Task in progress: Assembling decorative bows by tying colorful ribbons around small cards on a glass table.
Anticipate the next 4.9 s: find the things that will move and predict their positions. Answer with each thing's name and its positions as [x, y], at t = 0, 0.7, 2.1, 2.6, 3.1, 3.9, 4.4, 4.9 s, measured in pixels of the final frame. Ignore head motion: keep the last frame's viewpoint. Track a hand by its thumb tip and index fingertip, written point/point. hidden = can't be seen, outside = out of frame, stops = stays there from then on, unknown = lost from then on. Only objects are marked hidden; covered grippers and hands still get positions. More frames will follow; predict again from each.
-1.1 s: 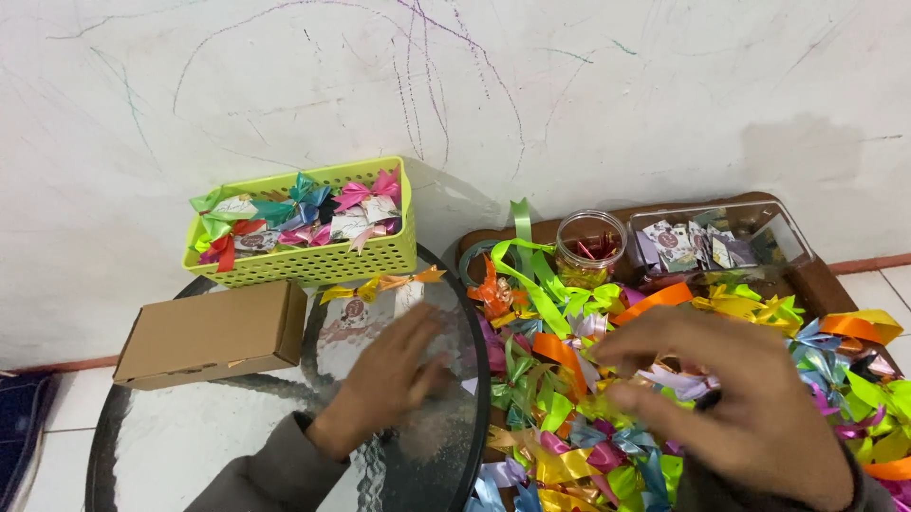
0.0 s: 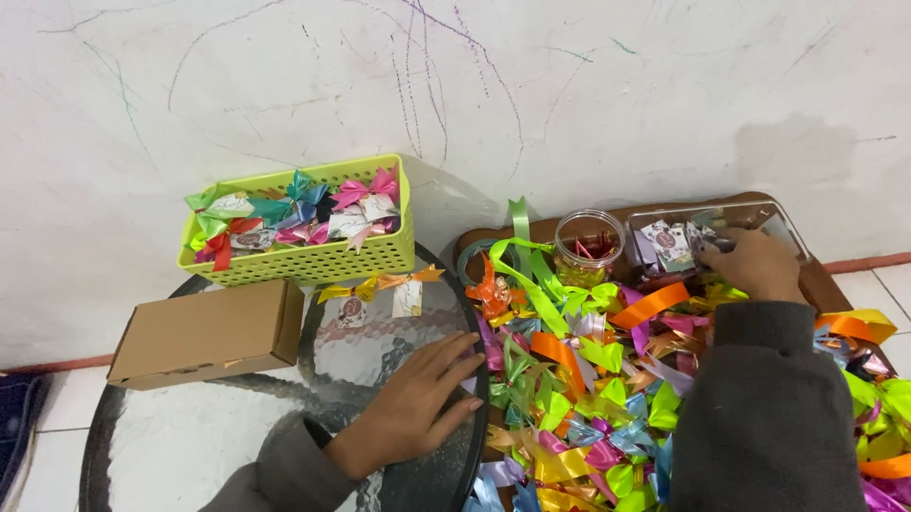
small floral printed card: hidden hidden [599, 275] [578, 319] [537, 309] [504, 292] [490, 283] [507, 280]
light green ribbon bow: hidden hidden hidden hidden hidden hidden [553, 308] [586, 305]
left hand: [478, 404]/[487, 358] [478, 404]/[487, 359] [532, 324]/[539, 281] [562, 329]/[560, 322] [546, 312]/[552, 317] [518, 319]/[505, 311] [520, 305]/[516, 221] [550, 312]/[547, 274]
right hand: [696, 249]/[717, 232] [734, 240]/[733, 231] [626, 302]/[617, 249] [607, 350]/[599, 289] [577, 356]/[572, 343] [513, 372]/[522, 363] [562, 309]/[561, 310] [674, 270]/[652, 270]

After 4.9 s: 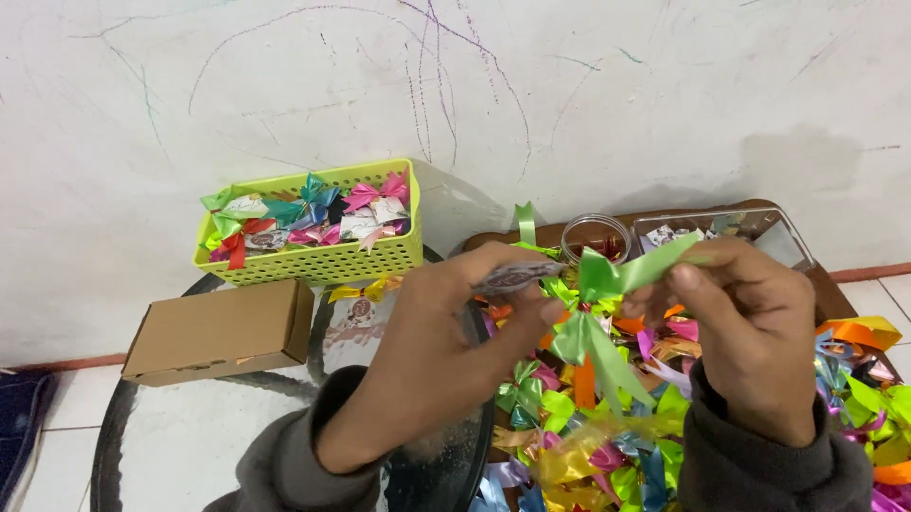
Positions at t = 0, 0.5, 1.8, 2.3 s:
small floral printed card: [517, 276] [536, 297] [549, 324] [551, 325]
light green ribbon bow: [592, 303] [606, 309] [619, 308] [616, 300]
left hand: [558, 305]/[555, 271] [582, 322]/[586, 300] [587, 327]/[591, 310] [588, 326]/[587, 312]
right hand: [678, 269]/[656, 269] [613, 327]/[628, 257] [607, 330]/[610, 310] [587, 338]/[598, 316]

